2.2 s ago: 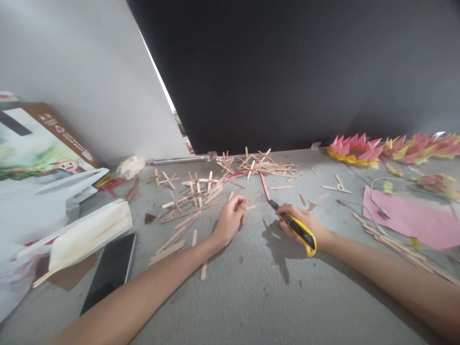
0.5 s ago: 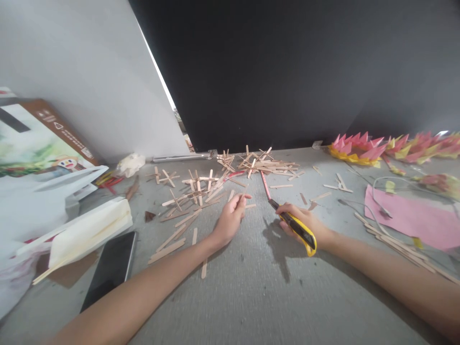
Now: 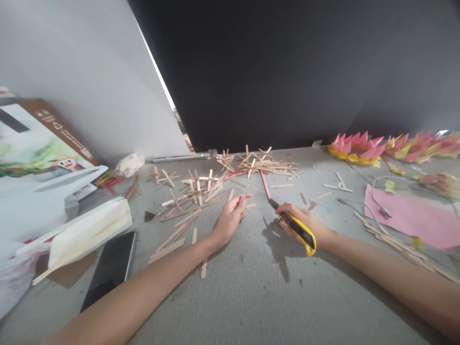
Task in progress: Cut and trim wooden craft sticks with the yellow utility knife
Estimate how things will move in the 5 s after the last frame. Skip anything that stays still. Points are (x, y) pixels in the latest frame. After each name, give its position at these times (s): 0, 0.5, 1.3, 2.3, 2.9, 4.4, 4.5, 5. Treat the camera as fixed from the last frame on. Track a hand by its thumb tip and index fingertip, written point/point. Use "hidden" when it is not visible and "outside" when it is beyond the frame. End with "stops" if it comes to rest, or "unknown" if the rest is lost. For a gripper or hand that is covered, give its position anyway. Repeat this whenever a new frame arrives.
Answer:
yellow and black utility knife: (295, 226) (296, 227) (295, 227) (295, 226) (301, 220) (300, 218) (300, 218) (301, 206)
wooden craft stick: (244, 192) (242, 193) (245, 192) (248, 193) (261, 204) (257, 212) stops
left hand: (247, 196)/(252, 197) (248, 198)/(254, 197) (246, 196)/(253, 200) (250, 198)/(254, 199) (258, 208)/(252, 225) (254, 216)/(250, 226) (255, 215)/(250, 224) (260, 220)/(262, 211)
right hand: (281, 222)/(278, 216) (281, 223)/(277, 216) (281, 223)/(277, 216) (281, 223)/(277, 216) (284, 219)/(283, 215) (284, 218)/(280, 211) (284, 217)/(280, 210) (289, 206)/(287, 203)

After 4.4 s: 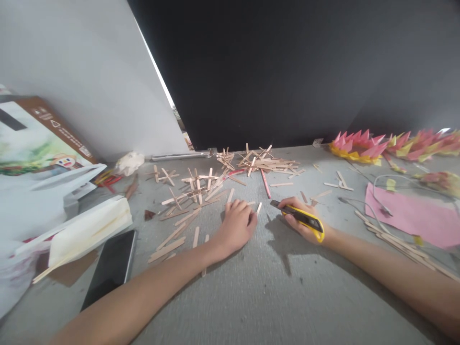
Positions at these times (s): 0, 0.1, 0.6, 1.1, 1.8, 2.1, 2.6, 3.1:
yellow and black utility knife: (300, 217) (300, 217) (301, 205) (298, 196) (290, 173) (271, 182) stops
left hand: (254, 214)/(250, 224) (255, 213)/(250, 223) (260, 218)/(262, 209) (260, 225)/(263, 213) (266, 222)/(261, 205) (265, 226)/(261, 205) stops
right hand: (284, 216)/(280, 210) (284, 216)/(280, 209) (289, 205)/(288, 202) (292, 194)/(286, 199) (274, 162)/(286, 178) (258, 175)/(272, 186) (262, 176)/(275, 187) (261, 177)/(274, 188)

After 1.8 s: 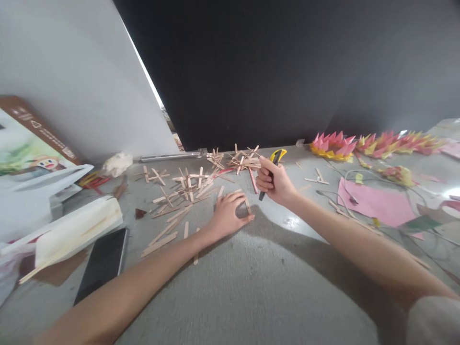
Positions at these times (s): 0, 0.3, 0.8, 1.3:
yellow and black utility knife: (272, 170) (257, 179) stops
right hand: (258, 160)/(268, 175) (245, 173)/(258, 183) (248, 174)/(261, 184) (248, 175)/(260, 185)

